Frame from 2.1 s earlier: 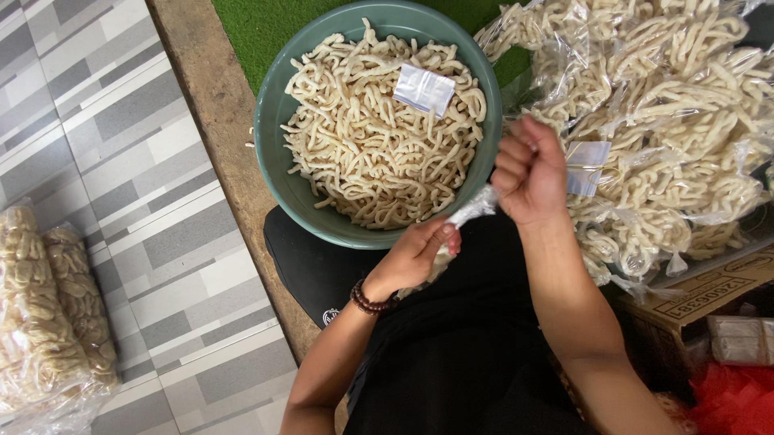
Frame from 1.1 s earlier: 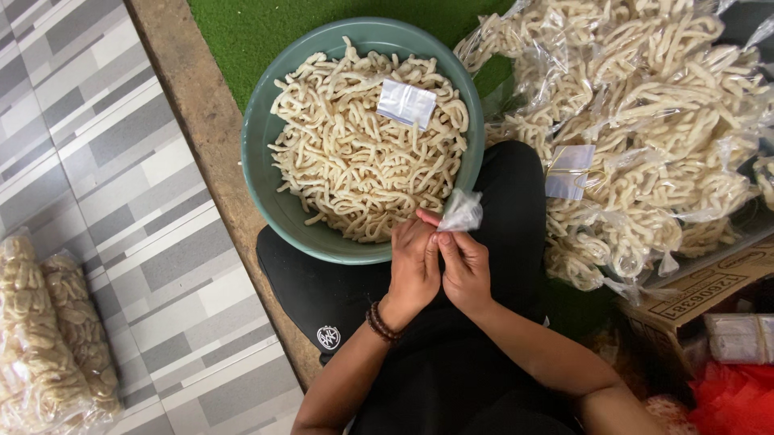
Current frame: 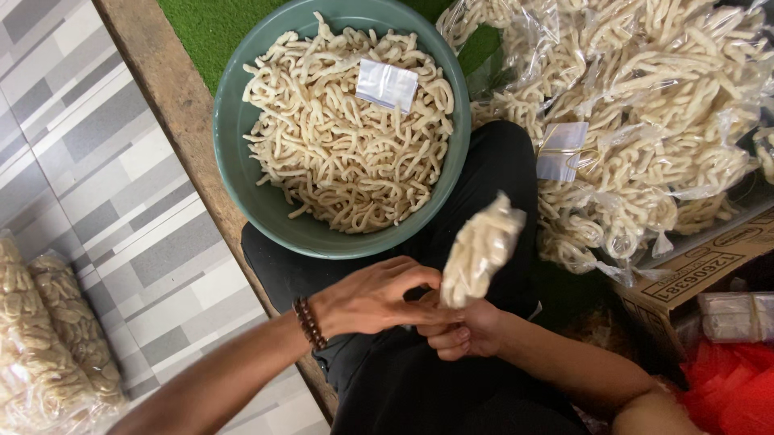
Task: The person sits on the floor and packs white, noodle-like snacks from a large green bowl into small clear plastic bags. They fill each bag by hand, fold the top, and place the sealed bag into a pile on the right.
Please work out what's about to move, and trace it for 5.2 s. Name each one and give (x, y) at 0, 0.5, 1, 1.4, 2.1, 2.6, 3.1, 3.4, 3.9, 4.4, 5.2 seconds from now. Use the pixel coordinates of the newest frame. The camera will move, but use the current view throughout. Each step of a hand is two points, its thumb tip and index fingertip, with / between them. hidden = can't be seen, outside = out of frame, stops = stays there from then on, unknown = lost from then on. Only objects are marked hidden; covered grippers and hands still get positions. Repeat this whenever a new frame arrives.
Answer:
small clear bag filled with white snacks: (480, 250) (415, 242) (426, 216) (389, 216) (393, 208) (401, 223) (396, 224) (393, 227) (410, 225) (409, 229) (374, 287)
left hand: (420, 314)/(453, 317) (442, 293)/(422, 312) (424, 268)/(434, 290) (407, 264)/(424, 286) (402, 255)/(412, 285) (400, 255)/(406, 278) (395, 260)/(394, 251) (399, 275)/(404, 260) (399, 287)/(406, 260) (410, 278)/(409, 269) (436, 314)/(431, 306)
right hand: (425, 291)/(437, 317) (432, 289)/(441, 295) (436, 264)/(437, 286) (416, 269)/(415, 277) (411, 261)/(407, 272) (408, 262)/(404, 266) (410, 253)/(401, 263) (411, 260)/(400, 269) (414, 278)/(402, 264) (415, 277)/(406, 267) (442, 312)/(434, 304)

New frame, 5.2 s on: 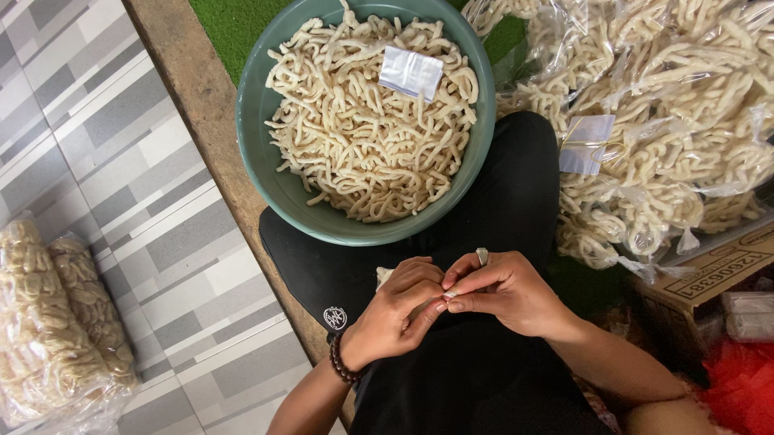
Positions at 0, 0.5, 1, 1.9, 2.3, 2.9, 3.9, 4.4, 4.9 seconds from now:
small clear bag filled with white snacks: (387, 278) (428, 283) (385, 258) (444, 277) (475, 277) (655, 153) hidden hidden hidden
folded stack of empty plastic bags: (410, 73) (410, 73) (410, 73) (410, 73) (410, 73) (410, 73) (405, 72) (411, 89) (409, 89)
left hand: (449, 309)/(444, 300) (433, 283)/(433, 283) (431, 296)/(432, 289) (448, 268)/(451, 259) (461, 227)/(470, 227) (399, 197)/(398, 188) (405, 200)/(398, 215) stops
right hand: (455, 307)/(447, 298) (441, 293)/(439, 288) (443, 298)/(440, 290) (464, 271)/(468, 266) (494, 220)/(485, 216) (618, 140)/(661, 126) (419, 74)/(428, 63) (426, 65)/(433, 74) (427, 71)/(430, 70)

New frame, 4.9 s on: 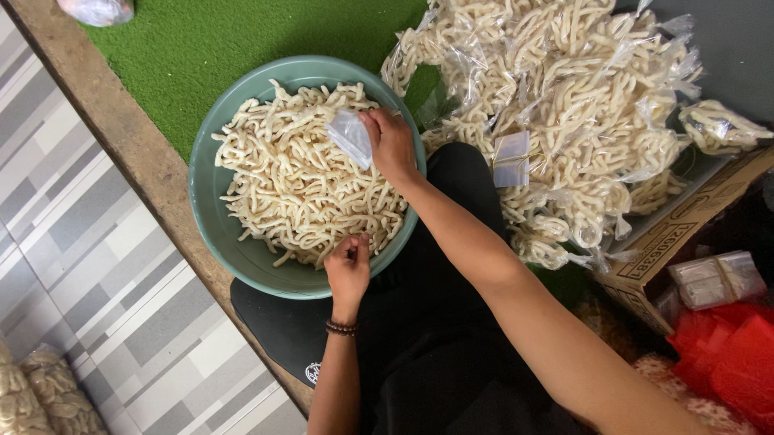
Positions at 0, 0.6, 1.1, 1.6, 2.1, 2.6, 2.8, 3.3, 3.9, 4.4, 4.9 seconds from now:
small clear plastic bag: hidden (329, 222) (349, 253) (353, 240) (349, 274) (335, 271) (337, 278) (339, 246) (318, 258) (378, 268) (368, 278)
left hand: (364, 235)/(366, 249) (356, 228)/(325, 206) (343, 248)/(351, 249) (305, 265)/(319, 267) (282, 284)/(301, 288) (259, 286)/(279, 283) (260, 283)/(279, 281) (281, 278)/(296, 282) (334, 246)/(342, 254) (359, 243)/(360, 243) (359, 242)/(356, 240)
right hand: (363, 119)/(366, 118) (345, 219)/(351, 219) (357, 291)/(363, 251) (405, 200)/(405, 204) (397, 218)/(391, 218) (401, 242)/(392, 242) (394, 260)/(385, 251) (389, 203)/(391, 199) (348, 268)/(339, 242) (398, 233)/(384, 239) (393, 248)/(398, 261)

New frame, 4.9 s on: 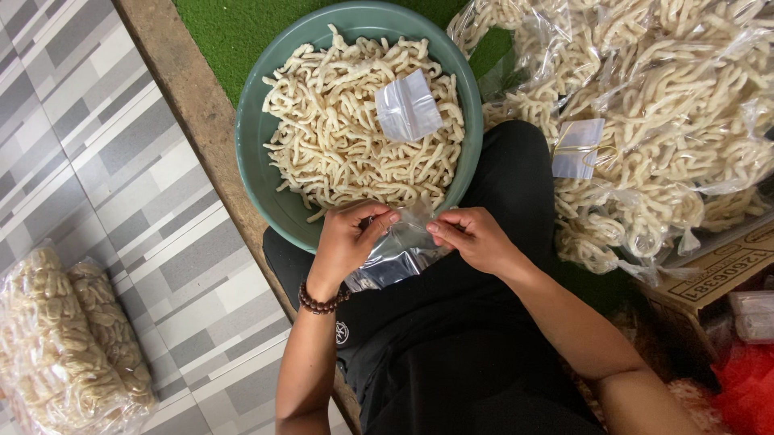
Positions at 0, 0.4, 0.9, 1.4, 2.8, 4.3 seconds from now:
small clear plastic bag: (399, 254) (400, 253) (405, 248) (403, 246) (407, 254) (407, 219)
left hand: (396, 216)/(393, 213) (404, 218)/(403, 215) (410, 216)/(407, 215) (412, 219)/(409, 216) (390, 257)/(378, 266) (400, 244)/(404, 228)
right hand: (429, 227)/(431, 241) (429, 225)/(428, 244) (439, 233)/(434, 240) (442, 239)/(435, 240) (420, 246)/(448, 255) (429, 230)/(422, 212)

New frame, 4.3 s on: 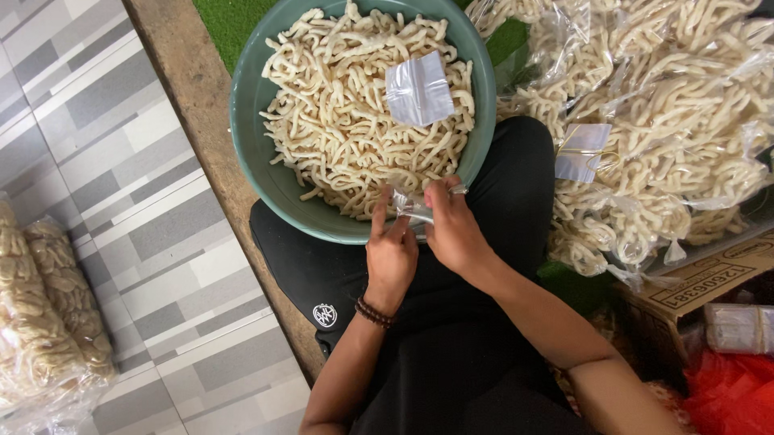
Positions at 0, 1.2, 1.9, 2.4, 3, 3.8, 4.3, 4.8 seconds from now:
small clear plastic bag: (411, 207) (391, 191) (386, 185) (396, 194) (395, 208) (355, 195) (347, 199) (393, 194)
handful of white noodle-like snacks: hidden (440, 190) (416, 183) (399, 194) hidden hidden hidden hidden
handful of white noodle-like snacks: hidden hidden hidden hidden hidden hidden (399, 176) (402, 193)
left hand: (402, 231)/(407, 215) (395, 199)/(383, 179) (409, 204)/(400, 177) (406, 206)/(396, 175) (404, 213)/(402, 181) (364, 204)/(351, 177) (356, 207)/(342, 183) (399, 209)/(385, 177)
right hand: (433, 220)/(429, 200) (462, 174)/(461, 175) (423, 166)/(426, 166) (398, 180)/(405, 172) (397, 204)/(399, 200) (403, 191)/(408, 189) (411, 183)/(412, 174) (413, 205)/(414, 191)

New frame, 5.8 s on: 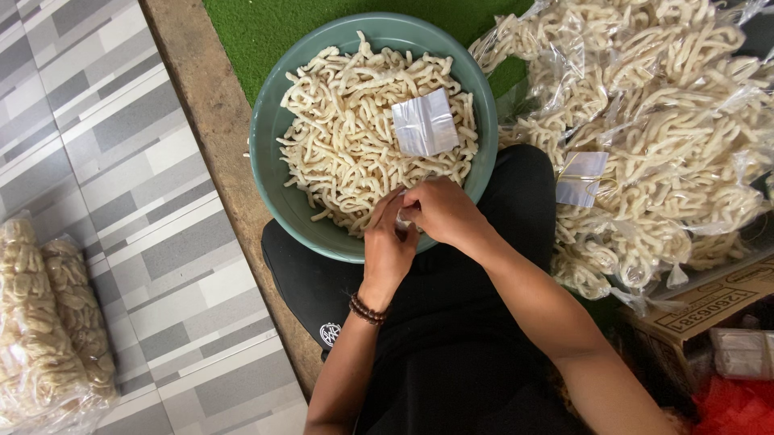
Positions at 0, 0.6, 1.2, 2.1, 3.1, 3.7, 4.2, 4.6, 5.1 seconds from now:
small clear plastic bag: (403, 221) (405, 214) (411, 215) (404, 222) (412, 219) (412, 227) (407, 228) (356, 214) (346, 211)
left hand: (410, 224)/(403, 196) (406, 226)/(399, 194) (407, 226)/(401, 192) (409, 231)/(406, 191) (414, 235)/(411, 198) (423, 237)/(420, 201) (416, 231)/(421, 201) (351, 224)/(351, 201) (344, 214)/(340, 195)
right hand: (403, 215)/(407, 211) (401, 220)/(414, 201) (413, 199)/(428, 203) (417, 228)/(406, 218) (426, 220)/(428, 209) (426, 224)/(421, 218) (410, 213)/(415, 215) stops

